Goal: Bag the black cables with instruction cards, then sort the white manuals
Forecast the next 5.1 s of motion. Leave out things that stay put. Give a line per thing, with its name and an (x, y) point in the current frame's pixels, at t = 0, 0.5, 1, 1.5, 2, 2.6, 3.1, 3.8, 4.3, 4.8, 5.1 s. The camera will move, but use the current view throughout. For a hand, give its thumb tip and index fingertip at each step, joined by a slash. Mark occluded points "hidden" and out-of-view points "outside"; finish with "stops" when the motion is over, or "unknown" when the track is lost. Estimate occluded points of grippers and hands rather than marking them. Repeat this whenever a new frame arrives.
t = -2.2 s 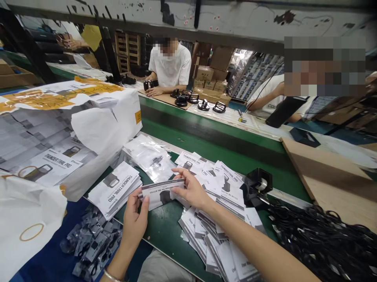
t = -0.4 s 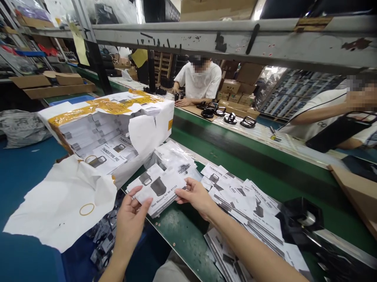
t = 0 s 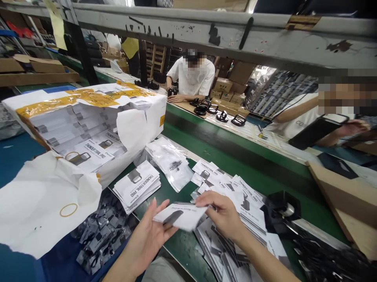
stack of white manuals: (180, 215) (178, 222) (178, 225) (179, 223) (182, 221) (175, 234) (187, 253) (177, 204) (132, 184) (137, 181) (137, 181)
left hand: (156, 198)/(169, 200) (161, 196)/(168, 189) (161, 201)/(172, 188) (167, 202)/(166, 186) (167, 194)/(172, 187) (176, 194)/(192, 201) (196, 210)/(212, 232) (172, 205)/(165, 194) unknown
right hand: (202, 203)/(197, 207) (178, 266)/(179, 216) (187, 229)/(183, 217) (180, 238)/(179, 216) (199, 213)/(188, 209) (214, 200)/(203, 198) (186, 228)/(186, 212) (188, 205)/(194, 183) (150, 178)/(151, 167) (223, 175)/(220, 170) (210, 178)/(209, 172)

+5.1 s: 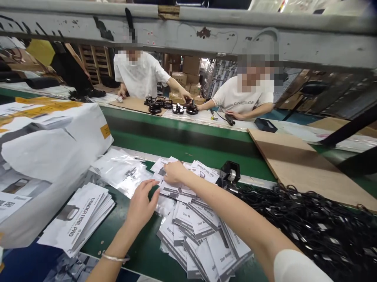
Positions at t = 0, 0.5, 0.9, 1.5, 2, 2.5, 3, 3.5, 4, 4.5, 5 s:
fanned bunch of Thunder Trail Pro manuals: (161, 167) (162, 166) (149, 173) (151, 187) (150, 190) (152, 193) (151, 198) (153, 198) (146, 201) (145, 205) (148, 207)
left hand: (159, 189)/(161, 183) (163, 163)/(164, 167) (144, 171)/(145, 172) (145, 181)/(151, 177) (142, 182)/(150, 175) (143, 186)/(152, 179) (146, 190)/(152, 184) (144, 188)/(153, 183) (143, 198)/(148, 189) (140, 193)/(150, 187) (143, 201)/(148, 194)
right hand: (165, 176)/(165, 170) (171, 170)/(167, 164) (171, 184)/(171, 171) (159, 186)/(156, 187) (180, 178)/(188, 174) (175, 172)/(176, 169) (181, 182)/(177, 174) (179, 177)/(173, 169) (182, 189)/(187, 179) (155, 191)/(153, 190) (177, 199)/(177, 190)

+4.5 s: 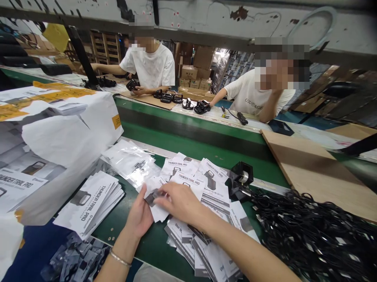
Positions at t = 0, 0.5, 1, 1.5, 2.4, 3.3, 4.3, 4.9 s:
fanned bunch of Thunder Trail Pro manuals: (156, 197) (157, 200) (157, 202) (160, 202) (156, 205) (151, 201) (151, 207) (156, 208)
bunch of grey-edged user manuals: hidden hidden hidden hidden hidden (210, 210) (162, 202) (172, 185)
left hand: (151, 186)/(160, 181) (153, 193)/(158, 187) (152, 192)/(158, 187) (152, 189)/(159, 185) (151, 199)/(155, 194) (149, 194)/(155, 188) (156, 202)/(157, 190) (153, 205)/(153, 193)
right hand: (167, 185)/(165, 184) (187, 195)/(187, 186) (193, 196)/(185, 188) (179, 191)/(172, 185) (183, 176)/(178, 170) (158, 206)/(158, 201) (169, 199)/(162, 198) (179, 183)/(174, 173)

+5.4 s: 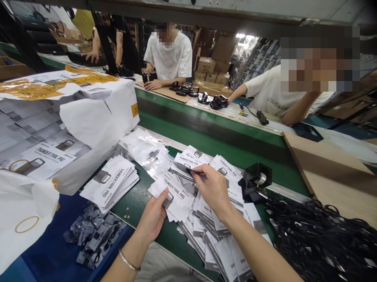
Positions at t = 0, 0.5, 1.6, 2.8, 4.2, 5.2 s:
fanned bunch of Thunder Trail Pro manuals: (172, 196) (171, 197) hidden (167, 192) (170, 193) (160, 200)
bunch of grey-edged user manuals: (188, 168) (181, 187) (167, 193) (222, 194) stops
white Thunder Trail Pro manual: (197, 155) (197, 155) (197, 155) (197, 155) (198, 156) (219, 146)
right hand: (196, 172)/(192, 173) (184, 179)/(186, 190) (175, 197)/(171, 199) (178, 194)/(171, 187) (192, 161)/(197, 157) (209, 136)/(212, 136)

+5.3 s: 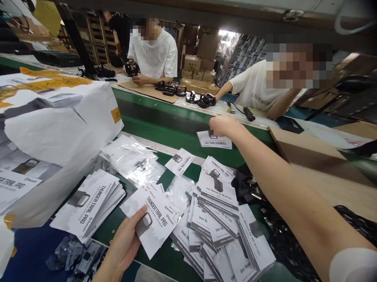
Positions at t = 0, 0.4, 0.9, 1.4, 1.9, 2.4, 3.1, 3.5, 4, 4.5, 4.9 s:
fanned bunch of Thunder Trail Pro manuals: (151, 217) (151, 216) (163, 227) (170, 219) (173, 214) (177, 215) (171, 213) (149, 206) (153, 201) (142, 208) (139, 202)
white Thunder Trail Pro manual: (205, 152) (188, 166) (186, 208) hidden hidden hidden hidden hidden hidden hidden hidden
white Thunder Trail Pro manual: (180, 161) (185, 168) (182, 209) hidden hidden hidden hidden hidden hidden hidden hidden
left hand: (148, 207)/(149, 201) (149, 206)/(149, 200) (162, 203)/(166, 201) (174, 210)/(171, 201) (173, 204)/(171, 198) (176, 207)/(171, 194) (171, 205)/(165, 191) (140, 209)/(116, 190) (143, 205)/(134, 192) unknown

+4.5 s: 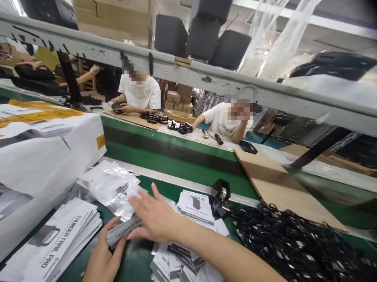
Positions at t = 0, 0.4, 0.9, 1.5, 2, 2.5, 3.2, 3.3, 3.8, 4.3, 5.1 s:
fanned bunch of Thunder Trail Pro manuals: (124, 230) (119, 228) (50, 234) (59, 232) stops
small bunch of Thunder Trail Pro manuals: hidden hidden hidden (195, 202) (197, 192) (185, 190) (157, 193) (142, 205) (135, 214) (138, 240) (136, 242)
white Thunder Trail Pro manual: hidden hidden hidden hidden hidden (205, 241) (205, 241) (205, 241) (200, 226) (143, 237) (137, 242)
right hand: (128, 236)/(131, 194) (128, 228)/(128, 225) (47, 255)/(40, 269) (207, 234)/(194, 206) (206, 207)/(197, 197) (197, 190)/(189, 184) (166, 200)/(161, 193) (156, 205)/(149, 203) (210, 266)/(196, 235) (154, 251)/(139, 242) (187, 219)/(188, 217)

